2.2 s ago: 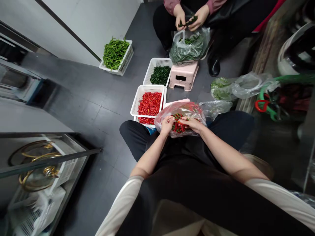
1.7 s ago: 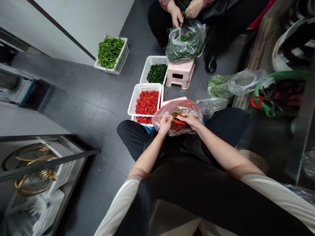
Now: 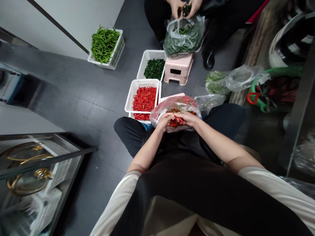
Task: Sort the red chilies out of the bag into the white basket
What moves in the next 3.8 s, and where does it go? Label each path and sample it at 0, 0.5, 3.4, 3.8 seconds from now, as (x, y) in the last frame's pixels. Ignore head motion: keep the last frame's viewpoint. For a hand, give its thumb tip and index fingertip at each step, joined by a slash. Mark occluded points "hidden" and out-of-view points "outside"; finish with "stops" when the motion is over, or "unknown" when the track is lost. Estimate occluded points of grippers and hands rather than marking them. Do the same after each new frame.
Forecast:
left hand: (175, 114)/(174, 115) (180, 120)/(175, 118) (175, 114)/(174, 116) (167, 113)/(169, 115)

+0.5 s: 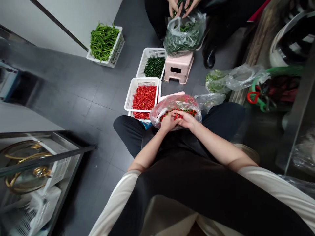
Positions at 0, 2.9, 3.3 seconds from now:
left hand: (179, 119)/(175, 117) (175, 113)/(174, 115) (167, 112)/(169, 114)

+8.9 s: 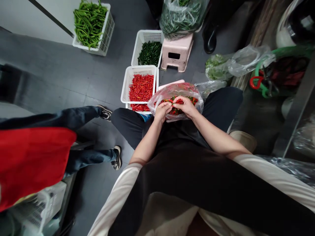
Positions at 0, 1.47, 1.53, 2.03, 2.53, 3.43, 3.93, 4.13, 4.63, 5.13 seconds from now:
small bunch of red chilies: (177, 102) (172, 108) (171, 109) (182, 104) (177, 106) (174, 105) (178, 105) stops
left hand: (172, 103)/(169, 104) (170, 107)/(165, 108) (169, 107)/(165, 108) (173, 108)/(169, 108) (172, 108)/(170, 107) (170, 106)/(170, 107) (176, 110)/(173, 111) (176, 109)/(172, 113) (174, 107)/(172, 112) (170, 107)/(169, 112)
right hand: (173, 105)/(175, 103) (168, 110)/(170, 109) (167, 110)/(169, 109) (175, 101)/(178, 102) (175, 101)/(176, 103) (172, 104)/(173, 102) (178, 101)/(179, 101) (177, 99)/(179, 101) (175, 99)/(177, 102) (177, 97)/(181, 103)

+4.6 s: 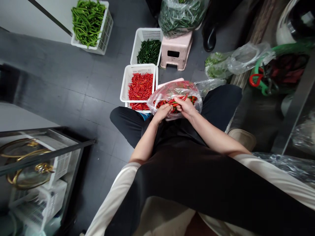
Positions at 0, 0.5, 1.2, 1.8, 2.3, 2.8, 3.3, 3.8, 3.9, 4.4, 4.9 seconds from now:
left hand: (173, 105)/(171, 111) (169, 105)/(168, 110) (168, 102)/(169, 105) (169, 117)/(167, 119) (168, 111)/(169, 109) (171, 109)/(171, 108) (167, 108)/(165, 107) (161, 103)/(160, 100) (159, 101)/(159, 99) (169, 99)/(169, 104) (173, 105)/(174, 103)
right hand: (174, 98)/(176, 100) (176, 95)/(180, 101) (177, 90)/(181, 94) (158, 97)/(160, 96) (173, 106)/(173, 106) (170, 107)/(170, 106) (169, 105)/(169, 105) (153, 99)/(154, 97) (157, 102)/(157, 100) (173, 105)/(173, 105) (174, 104)/(173, 99)

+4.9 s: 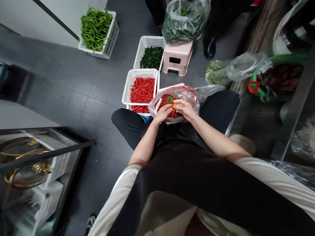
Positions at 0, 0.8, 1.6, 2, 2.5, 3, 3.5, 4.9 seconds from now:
handful of red and orange chilies: (172, 108) (170, 110) (169, 108) (164, 106) (163, 106) (168, 109) (168, 108) (157, 111)
left hand: (174, 108)/(175, 106) (173, 108)/(171, 108) (174, 107)/(172, 108) (168, 105)/(168, 106) (168, 104)/(167, 106) (173, 105)/(172, 109) (171, 108)/(170, 107) (160, 107)/(162, 107)
right hand: (175, 107)/(174, 103) (173, 109)/(176, 108) (172, 107)/(175, 109) (173, 110)/(175, 110) (168, 110)/(174, 115) (172, 107)/(173, 107) (175, 107)/(176, 107) (177, 109)/(176, 110)

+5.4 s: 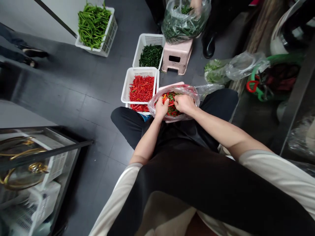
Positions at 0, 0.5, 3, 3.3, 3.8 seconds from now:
few red chilies: hidden hidden (183, 107) (175, 102) (177, 101)

